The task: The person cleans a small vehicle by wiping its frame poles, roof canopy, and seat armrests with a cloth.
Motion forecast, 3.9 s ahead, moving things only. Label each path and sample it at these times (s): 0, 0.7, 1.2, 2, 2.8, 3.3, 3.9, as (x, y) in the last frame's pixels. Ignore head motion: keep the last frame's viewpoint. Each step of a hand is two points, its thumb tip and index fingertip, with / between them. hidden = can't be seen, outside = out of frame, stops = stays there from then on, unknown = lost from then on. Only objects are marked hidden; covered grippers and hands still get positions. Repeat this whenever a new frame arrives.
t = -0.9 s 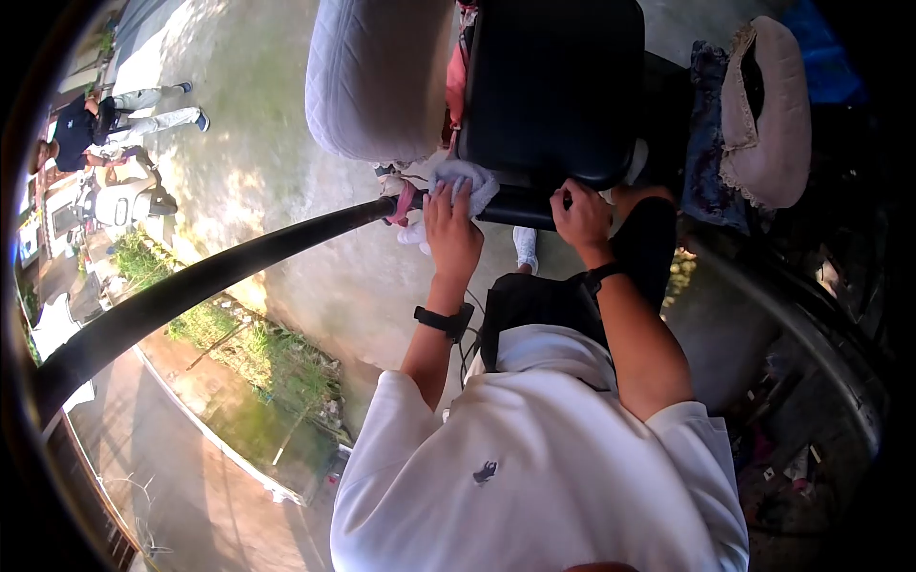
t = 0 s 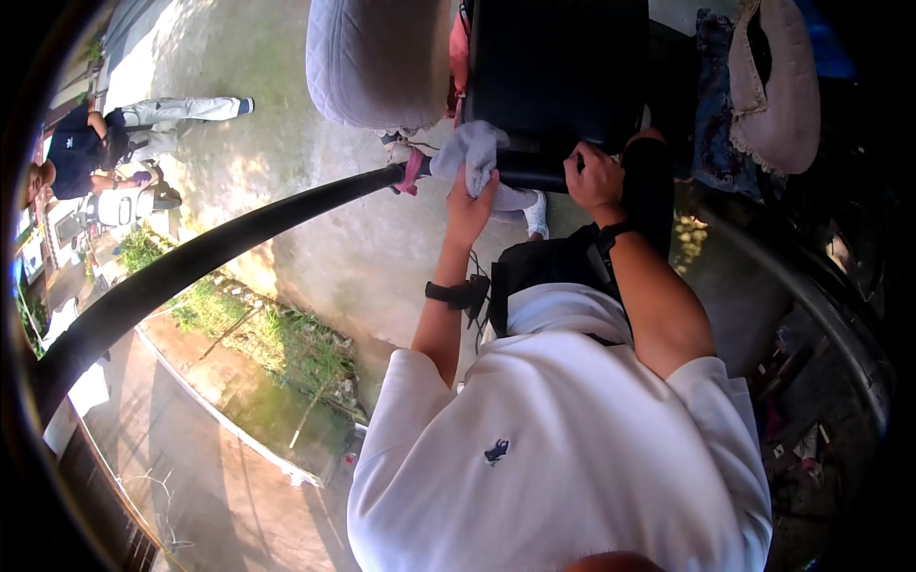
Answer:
light grey cleaning cloth: (475, 154) (494, 189) (445, 167) (451, 176) (474, 187) (490, 191) (521, 209)
left hand: (494, 174)/(482, 157) (495, 163)/(487, 158) (442, 165)/(438, 157) (422, 191)/(435, 167) (473, 191)/(465, 179) (498, 205)/(481, 184) (498, 191)/(506, 180)

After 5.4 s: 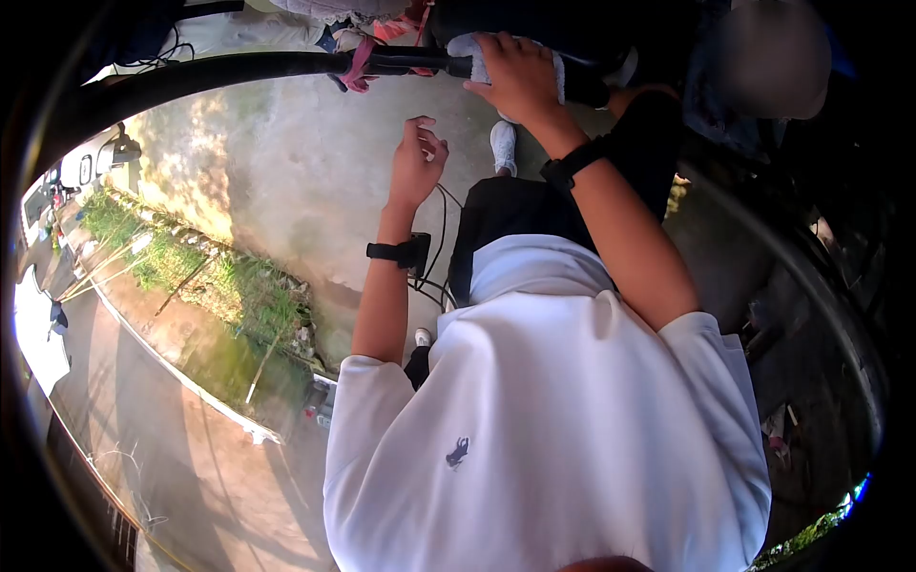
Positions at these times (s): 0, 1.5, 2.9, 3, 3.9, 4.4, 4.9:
light grey cleaning cloth: (504, 60) (570, 69) (624, 153) (637, 185) (712, 268) (764, 219) (776, 193)
left hand: (445, 143)/(434, 117) (543, 98)/(557, 57) (601, 143)/(613, 111) (605, 172)/(603, 151) (687, 277)/(686, 240) (760, 200)/(779, 186) (779, 189)/(798, 176)
right hand: (475, 81)/(480, 32) (587, 91)/(601, 77) (615, 202)/(616, 203) (629, 219)/(631, 224) (712, 293)/(720, 276) (739, 256)/(745, 254) (796, 465)/(824, 475)

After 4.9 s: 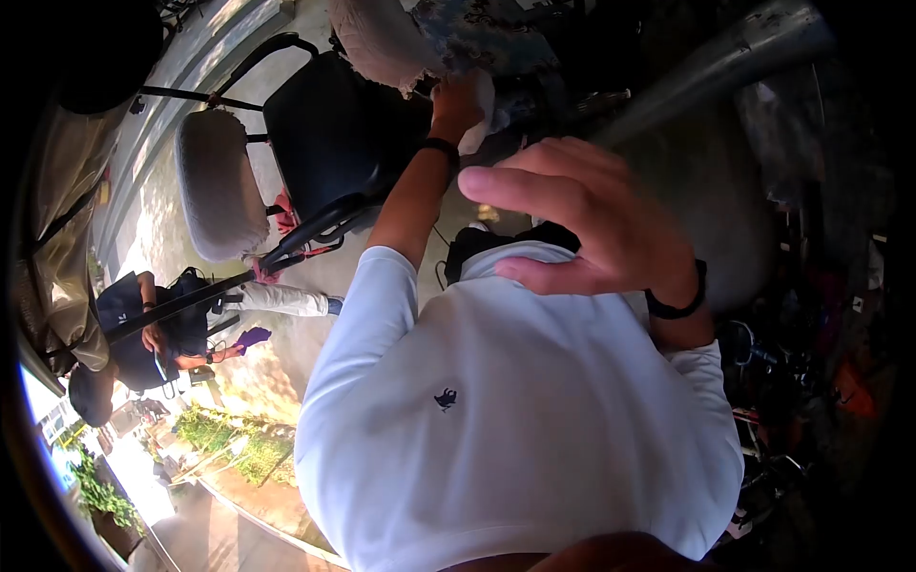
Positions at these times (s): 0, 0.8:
right hand: (500, 257)/(467, 178) (758, 343)/(807, 320)

